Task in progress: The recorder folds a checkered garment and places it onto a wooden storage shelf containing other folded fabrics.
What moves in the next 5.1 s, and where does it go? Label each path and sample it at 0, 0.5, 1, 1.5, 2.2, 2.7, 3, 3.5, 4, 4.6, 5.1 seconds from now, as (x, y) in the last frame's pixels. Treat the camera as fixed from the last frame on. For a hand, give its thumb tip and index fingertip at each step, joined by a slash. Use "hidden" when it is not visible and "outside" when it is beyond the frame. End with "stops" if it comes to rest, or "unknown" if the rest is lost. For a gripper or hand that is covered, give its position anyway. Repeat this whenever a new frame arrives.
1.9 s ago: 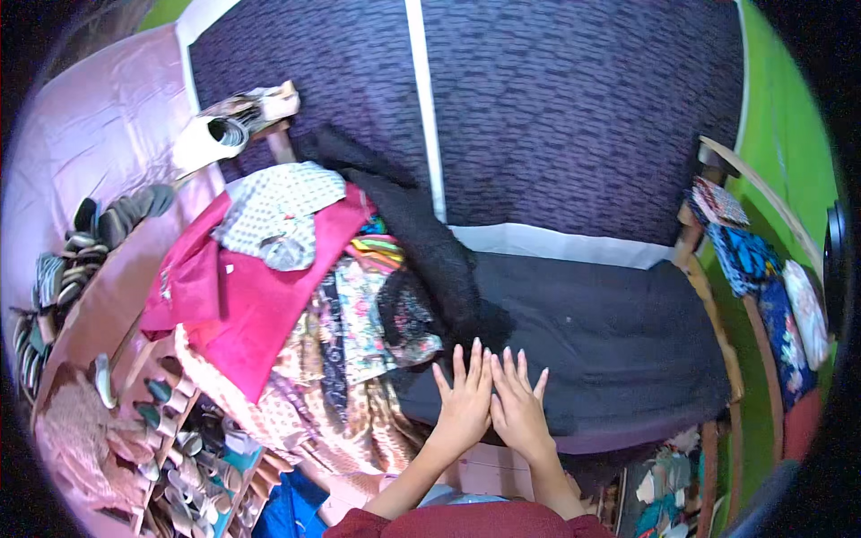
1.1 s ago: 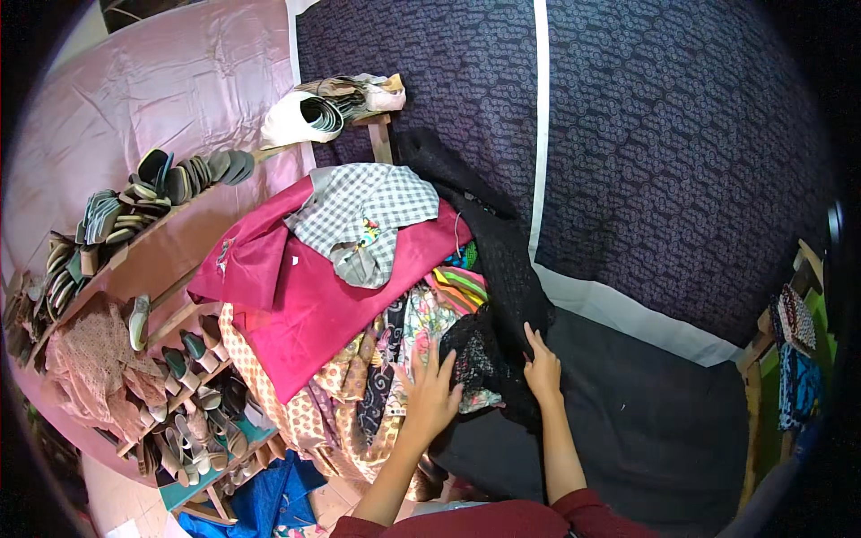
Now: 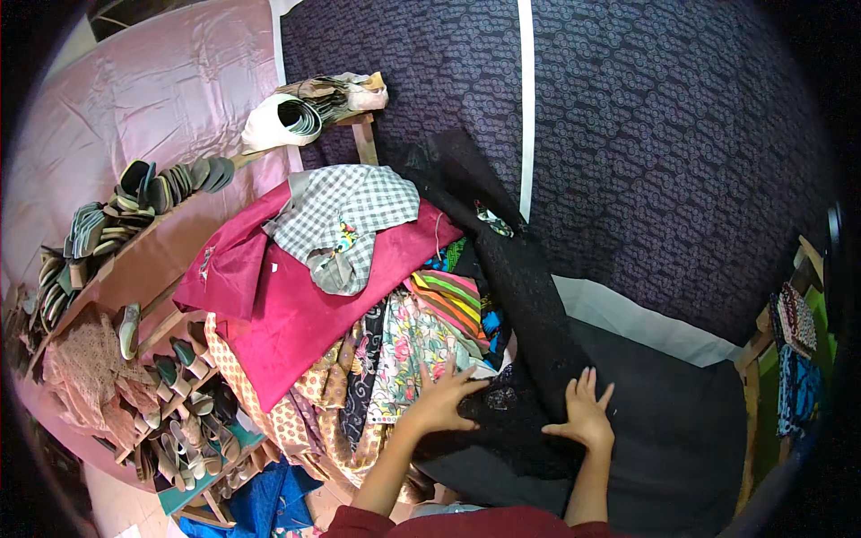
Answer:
grey and white checkered garment: (340, 219) (340, 219) (339, 222) (355, 240) (393, 323) (398, 333) (429, 403) (575, 534) outside outside outside
black lace fabric: (527, 323) (523, 303) (495, 284) (497, 266) (514, 297) (514, 297) (514, 297) (514, 297) (514, 297) (532, 352) (505, 353)
left hand: (473, 425)/(484, 384) (377, 318)/(362, 284) (371, 313)/(359, 287) (398, 360)/(397, 346) (396, 407)/(354, 373) (458, 435)/(475, 411) (469, 462)/(459, 447) (541, 509)/(565, 465) outside (540, 448)/(557, 436) (465, 489)/(451, 465)
right hand: (548, 432)/(576, 380) (545, 400)/(570, 333) (463, 356)/(478, 326) (493, 304)/(535, 268) (510, 385)/(476, 386) (464, 401)/(486, 360) (509, 449)/(531, 407) (653, 531)/(668, 496) outside outside outside

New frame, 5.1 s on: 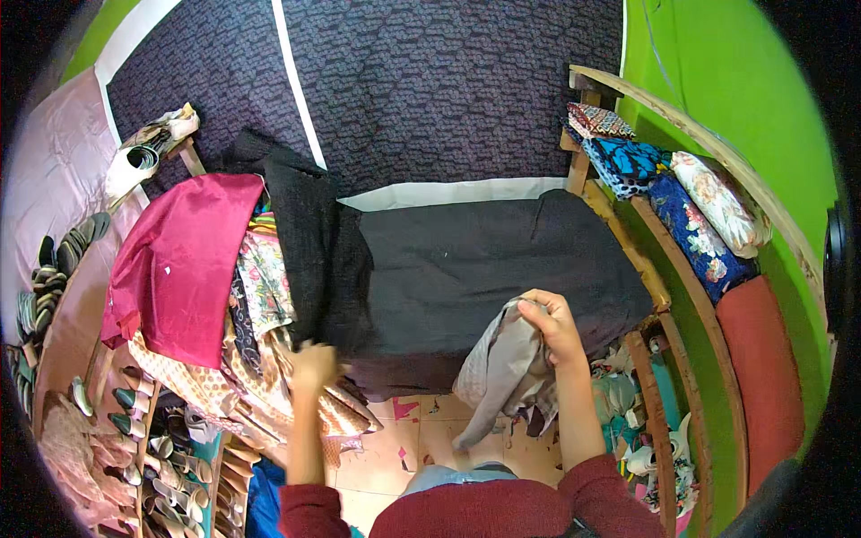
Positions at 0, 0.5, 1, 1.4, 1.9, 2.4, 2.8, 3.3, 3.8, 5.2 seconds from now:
grey and white checkered garment: (509, 369) (496, 342) (487, 286) (470, 257) (485, 277) (466, 294) (470, 345) (482, 393) (491, 488) outside
left hand: (349, 370)/(330, 359) (454, 317)/(453, 315) (377, 196)/(375, 203) (337, 170)/(334, 170) (407, 196)/(412, 203) (504, 346)/(503, 327) (443, 358)/(450, 326) (428, 417)/(430, 388) (386, 493)/(395, 477) outside
right hand: (519, 306)/(512, 310) (559, 273)/(555, 268) (592, 301)/(592, 284) (594, 260)/(596, 254) (590, 277)/(581, 267) (494, 352)/(486, 300) (541, 368)/(515, 374) (559, 415)/(560, 411) (595, 525)/(595, 513) outside

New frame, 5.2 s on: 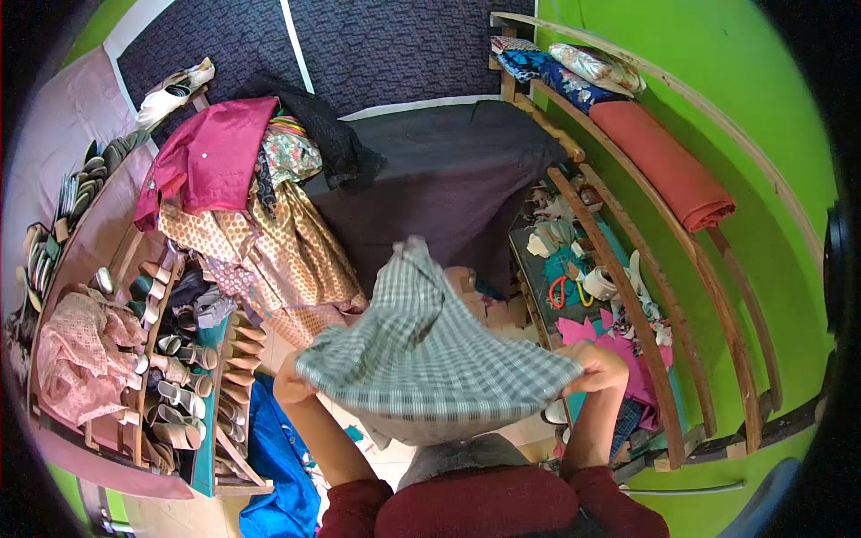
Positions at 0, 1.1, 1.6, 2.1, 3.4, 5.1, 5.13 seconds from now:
grey and white checkered garment: (428, 356) (444, 223) (430, 187) (436, 201) (445, 172) (461, 154) (458, 152)
left hand: (309, 392)/(318, 378) (360, 169)/(364, 138) (352, 144)/(354, 119) (361, 160)/(366, 149) (369, 129)/(366, 115) (396, 115)/(395, 116) (395, 112)/(394, 113)
right hand: (565, 404)/(555, 391) (552, 160)/(548, 149) (545, 140)/(533, 121) (522, 157)/(517, 142) (522, 142)/(528, 113) (513, 105)/(510, 107) (505, 106)/(505, 104)

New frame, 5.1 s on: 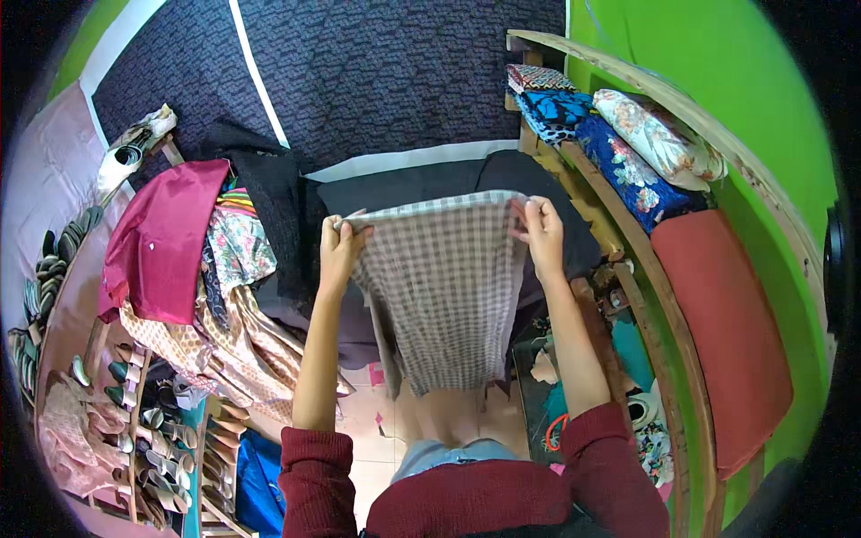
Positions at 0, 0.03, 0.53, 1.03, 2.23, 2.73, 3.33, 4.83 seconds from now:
grey and white checkered garment: (440, 286) (436, 283) (434, 220) (435, 217) (430, 225) (423, 232) (414, 229) (431, 234)
left hand: (347, 220)/(348, 220) (345, 215)/(345, 215) (371, 153)/(368, 126) (389, 163)/(383, 141) (364, 293)/(347, 296) (313, 275)/(313, 278) (318, 282)/(321, 279) (416, 338)/(431, 314)
right hand: (529, 201)/(523, 200) (515, 202)/(517, 194) (452, 157)/(473, 130) (451, 162)/(464, 136) (427, 268)/(426, 254) (427, 271)/(425, 258) (367, 279)/(378, 272) (485, 230)/(509, 227)

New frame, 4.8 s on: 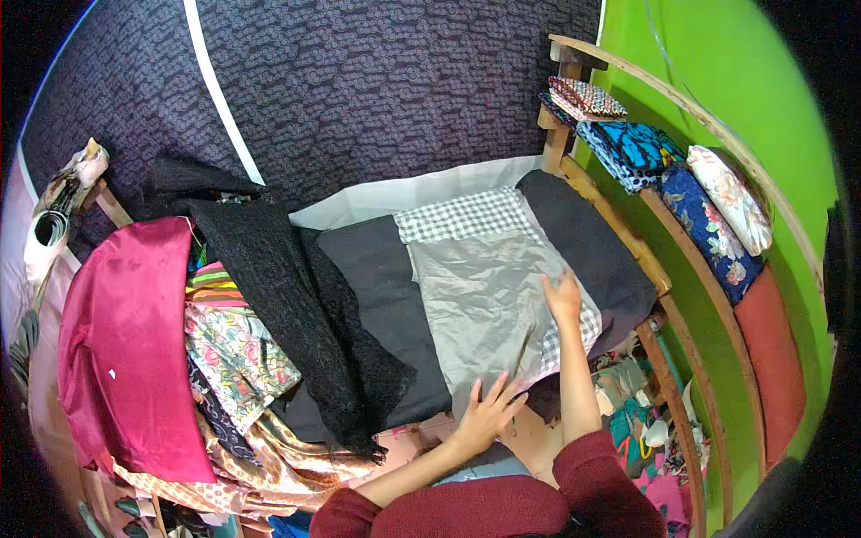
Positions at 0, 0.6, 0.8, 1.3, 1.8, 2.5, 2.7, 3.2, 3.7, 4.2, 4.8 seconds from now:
grey and white checkered garment: (491, 293) (487, 296) (479, 297) (480, 294) (497, 296) (494, 300) (504, 309) (492, 308) (496, 302) (498, 290) (490, 288)
left hand: (503, 421)/(520, 396) (514, 387)/(517, 376) (524, 374)/(524, 367) (549, 360)/(550, 348) (558, 375)/(563, 348) (481, 406)/(461, 415) (483, 411)/(472, 416) (479, 415)/(462, 416) (477, 403)/(462, 420) (500, 346)/(487, 326) (503, 284)/(495, 276)
right hand: (544, 279)/(566, 272) (507, 260)/(514, 244) (505, 253)/(513, 232) (502, 214)/(507, 208) (529, 222)/(530, 210) (582, 367)/(583, 364) (600, 366)/(599, 368) (577, 374)/(583, 365) (539, 366)/(537, 344) (529, 323)/(521, 299) (545, 266)/(549, 268)

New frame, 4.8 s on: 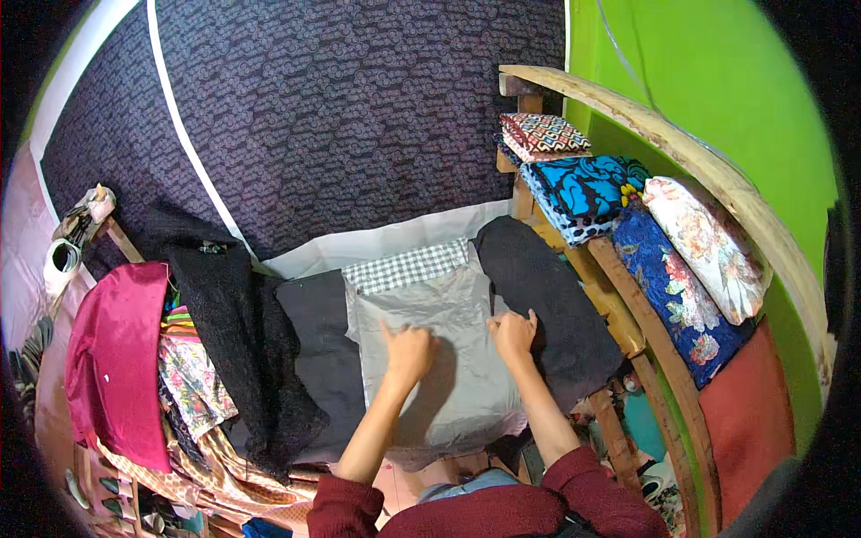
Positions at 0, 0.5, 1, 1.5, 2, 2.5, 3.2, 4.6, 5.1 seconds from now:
grey and white checkered garment: (433, 343) (429, 344) (434, 347) (434, 347) (433, 353) (433, 354) (440, 384) (435, 427) (432, 343)
left hand: (434, 343)/(428, 333) (454, 294)/(462, 289) (467, 289)/(468, 282) (449, 308)/(447, 294) (354, 455)/(350, 466) (397, 463)/(383, 466) (411, 482)/(407, 474) outside/(373, 516) (338, 339)/(350, 333)
right hand: (490, 323)/(496, 324) (478, 321)/(481, 319) (495, 339)/(500, 329) (513, 375)/(512, 365) (537, 405)/(542, 399) (508, 423)/(524, 410) (515, 442)/(517, 434) (566, 481)/(550, 470) (487, 300)/(484, 298)

